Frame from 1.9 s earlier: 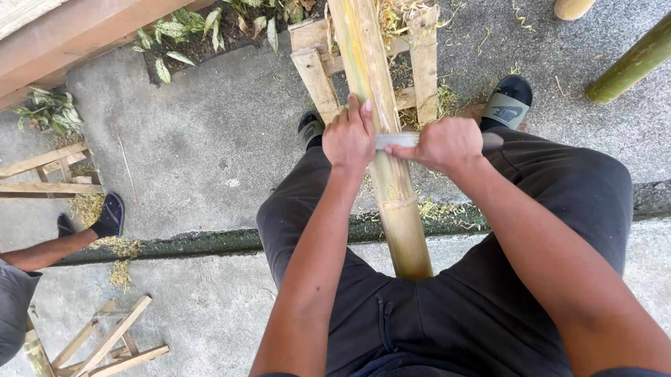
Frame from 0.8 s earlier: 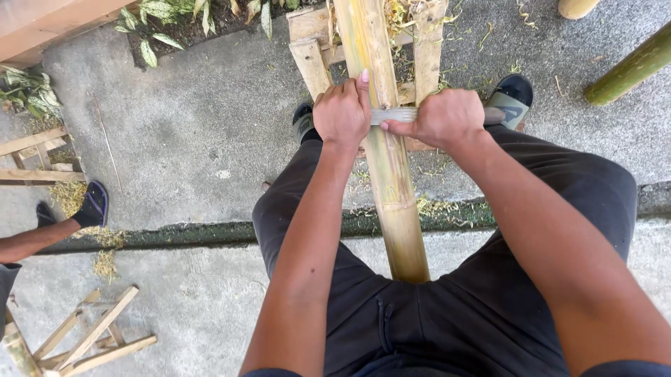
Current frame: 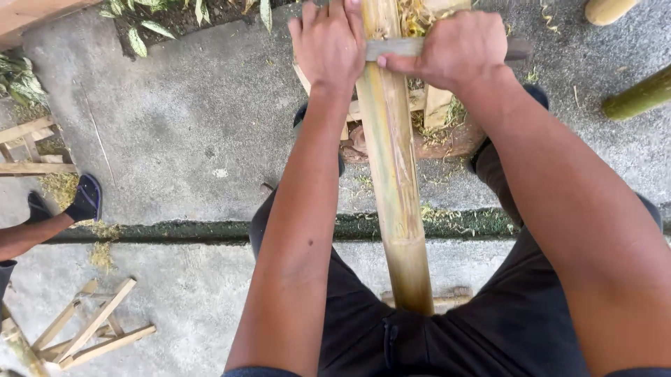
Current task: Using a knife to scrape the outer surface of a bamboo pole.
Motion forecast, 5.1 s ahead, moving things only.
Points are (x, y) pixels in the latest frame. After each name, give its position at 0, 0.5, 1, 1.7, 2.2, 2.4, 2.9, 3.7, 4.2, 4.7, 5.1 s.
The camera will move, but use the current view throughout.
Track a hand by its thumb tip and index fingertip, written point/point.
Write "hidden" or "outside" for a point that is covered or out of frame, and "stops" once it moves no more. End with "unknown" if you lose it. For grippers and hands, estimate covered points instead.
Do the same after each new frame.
steel knife with dark handle: (426, 48) (434, 62) (441, 75) (454, 220) (448, 227) (448, 227) (444, 211) (447, 206) (443, 190) (443, 188) (450, 197)

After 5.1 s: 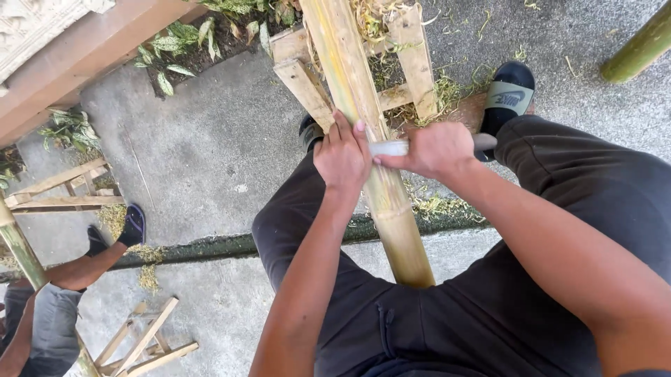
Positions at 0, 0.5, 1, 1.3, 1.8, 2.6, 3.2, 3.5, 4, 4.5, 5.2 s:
steel knife with dark handle: (412, 148) (405, 125) (406, 134) (410, 140) (406, 131) (412, 149) (408, 141) (402, 117) (394, 96) (389, 66) (376, 11)
left hand: (356, 120)/(334, 108) (348, 100)/(325, 90) (353, 112)/(329, 99) (352, 116)/(329, 102) (352, 114)/(330, 102) (356, 124)/(333, 108) (353, 110)/(327, 98) (347, 92)/(323, 84) (337, 69)/(323, 73) (328, 38)/(323, 52) outside/(307, 8)
right hand: (376, 162)/(417, 148) (369, 146)/(418, 134) (373, 150)/(414, 135) (374, 156)/(416, 141) (372, 154)/(416, 139) (376, 162)/(420, 150) (373, 152)/(412, 138) (366, 135)/(414, 128) (357, 113)/(410, 107) (352, 84)/(403, 76) (336, 30)/(371, 6)

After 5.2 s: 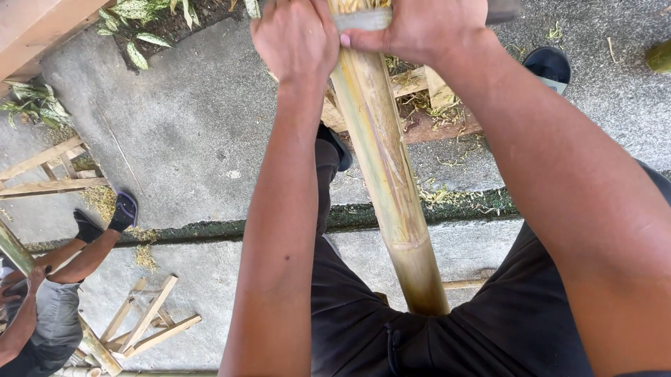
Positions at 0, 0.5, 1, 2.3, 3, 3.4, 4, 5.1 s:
steel knife with dark handle: (401, 18) (437, 17) (473, 17) (445, 233) (444, 241) (432, 218) (434, 231) (432, 206)

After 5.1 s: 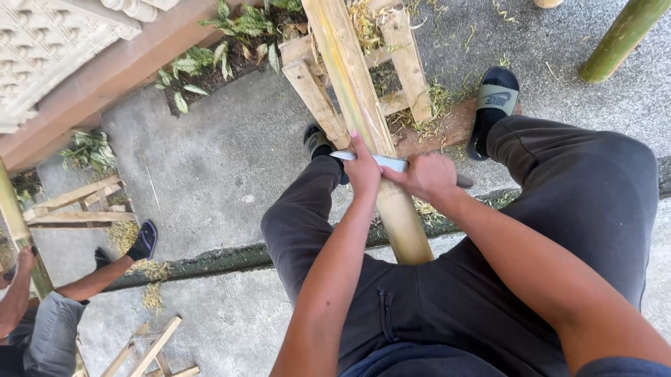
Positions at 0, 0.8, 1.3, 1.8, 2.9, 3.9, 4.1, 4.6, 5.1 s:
steel knife with dark handle: (403, 165) (407, 174) (404, 155) (402, 145) (409, 183) (414, 187) (405, 161) (415, 196) (416, 189)
left hand: (355, 135)/(372, 154) (360, 156)/(371, 162) (355, 135)/(370, 148) (360, 118)/(367, 139) (370, 146)/(345, 153) (359, 163)/(365, 164) (351, 136)/(361, 143) (363, 175)/(363, 172) (365, 163)/(371, 162)
right hand: (382, 177)/(417, 179) (388, 188)/(422, 183) (383, 173)/(419, 170) (381, 160)/(415, 159) (390, 181)/(419, 188) (392, 195)/(424, 192) (384, 172)/(415, 175) (396, 206)/(426, 203) (395, 193)/(423, 193)

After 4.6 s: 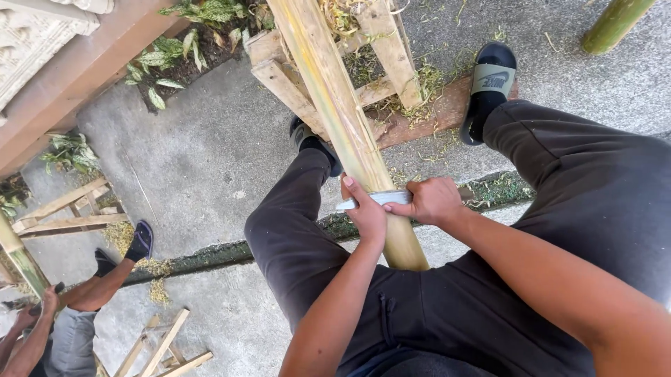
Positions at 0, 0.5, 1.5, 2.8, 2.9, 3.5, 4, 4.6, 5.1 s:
steel knife with dark handle: (406, 197) (407, 191) (410, 200) (402, 197) (394, 187) (405, 201) (386, 162) (386, 162) (401, 191)
left hand: (348, 180)/(349, 173) (349, 169)/(357, 165) (359, 189)/(352, 179) (352, 182)/(351, 175) (344, 170)/(352, 168) (357, 187)/(355, 177) (338, 150)/(356, 159) (335, 143)/(350, 147) (341, 177)/(359, 165)
right hand: (387, 209)/(419, 202) (385, 196)/(416, 192) (392, 214)/(423, 204) (384, 211)/(416, 200) (377, 201)/(409, 191) (385, 215)/(421, 204) (367, 179)/(401, 169) (368, 174)/(399, 169) (379, 208)/(415, 196)

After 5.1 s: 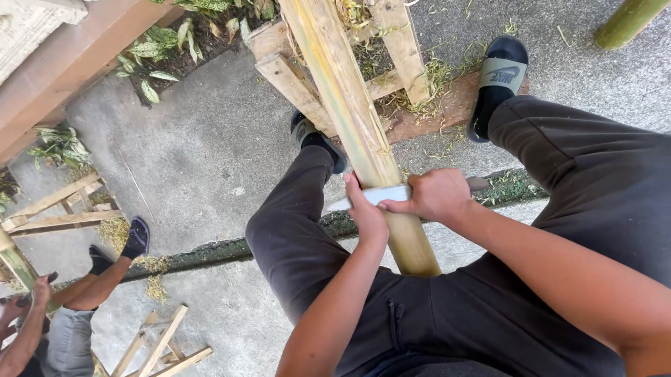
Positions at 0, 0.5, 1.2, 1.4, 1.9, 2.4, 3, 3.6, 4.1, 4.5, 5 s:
steel knife with dark handle: (408, 193) (390, 145) (388, 149) (407, 180) (388, 147) (389, 136) (419, 198) (416, 194) (408, 192) (406, 184) (413, 203)
left hand: (346, 178)/(363, 165) (334, 122)/(357, 135) (335, 124)/(351, 136) (349, 153)/(364, 155) (336, 127)/(358, 139) (340, 117)/(358, 134) (371, 180)/(356, 171) (378, 174)/(353, 167) (377, 170)/(345, 165) (377, 166)/(353, 160) (392, 190)/(354, 181)
right hand: (385, 210)/(421, 197) (369, 167)/(405, 157) (365, 160)/(400, 148) (380, 187)/(418, 183) (367, 161)/(403, 151) (368, 156)/(405, 148) (400, 211)/(432, 204) (397, 204)/(423, 198) (392, 196)/(416, 192) (391, 200)/(413, 193) (401, 218)/(423, 205)

